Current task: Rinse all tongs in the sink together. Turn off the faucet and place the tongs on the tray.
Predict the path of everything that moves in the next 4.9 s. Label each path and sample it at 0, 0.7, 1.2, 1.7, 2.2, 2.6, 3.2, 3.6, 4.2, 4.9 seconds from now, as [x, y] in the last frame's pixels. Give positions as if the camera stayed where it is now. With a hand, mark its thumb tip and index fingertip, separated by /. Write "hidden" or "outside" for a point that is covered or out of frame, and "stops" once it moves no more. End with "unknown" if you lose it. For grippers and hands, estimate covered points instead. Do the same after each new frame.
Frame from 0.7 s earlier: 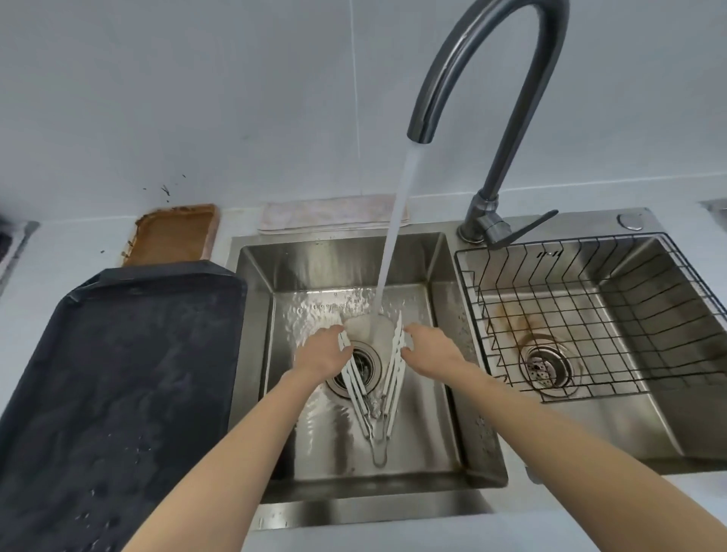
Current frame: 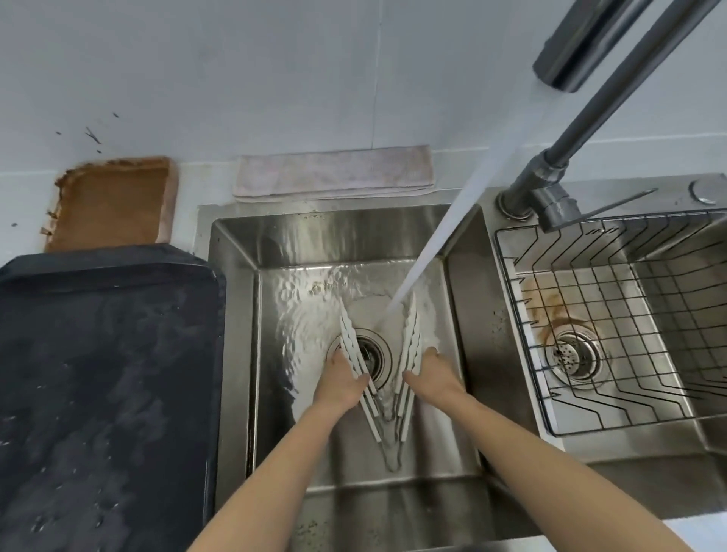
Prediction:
bunch of white tongs: [384, 381] [390, 382] [408, 361] [426, 356] [418, 339] [392, 333] [403, 333] [429, 295] [396, 326] [394, 335]
left hand: [366, 369]/[352, 354] [373, 374]/[364, 370] [406, 304]/[396, 302] [437, 263]/[440, 284] [352, 274]/[374, 292] [358, 323]/[362, 332] [384, 292]/[383, 286] [451, 281]/[430, 237] [391, 254]/[372, 249] [359, 267]/[365, 281]
right hand: [405, 370]/[424, 360] [400, 378]/[424, 360] [415, 352]/[431, 348] [427, 341]/[421, 350] [424, 318]/[441, 306] [377, 302]/[399, 278] [429, 259]/[430, 254] [463, 287]/[459, 284] [586, 237]/[586, 230] [612, 191]/[596, 192]

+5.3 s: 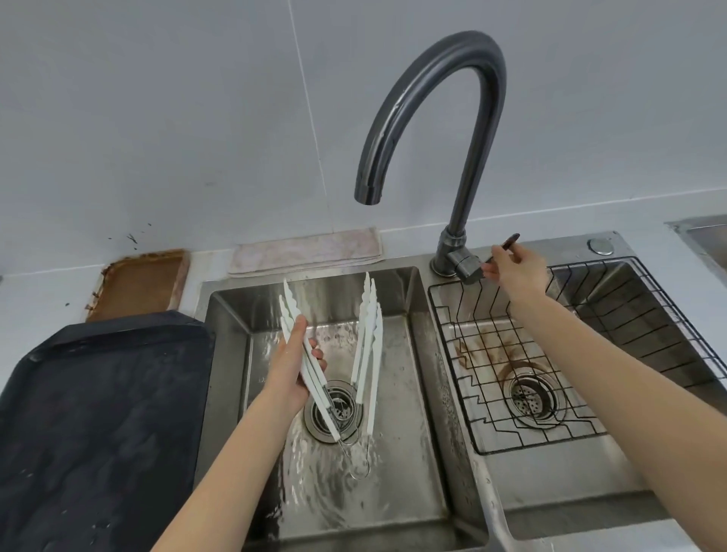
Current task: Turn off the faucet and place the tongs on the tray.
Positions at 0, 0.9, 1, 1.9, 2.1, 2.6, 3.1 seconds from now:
bunch of white tongs: [335, 364] [343, 342] [341, 354] [299, 389] [238, 391] [138, 414] [141, 426]
left hand: [305, 314]/[312, 324] [324, 333]/[318, 322] [326, 350]/[318, 345] [271, 379]/[269, 370] [206, 368]/[210, 365] [116, 383]/[119, 382] [119, 402]/[115, 404]
right hand: [496, 247]/[504, 246] [358, 338]/[359, 324] [353, 353]/[355, 338] [305, 384]/[307, 367] [246, 380]/[243, 374] [152, 415]/[159, 402] [158, 415]/[166, 425]

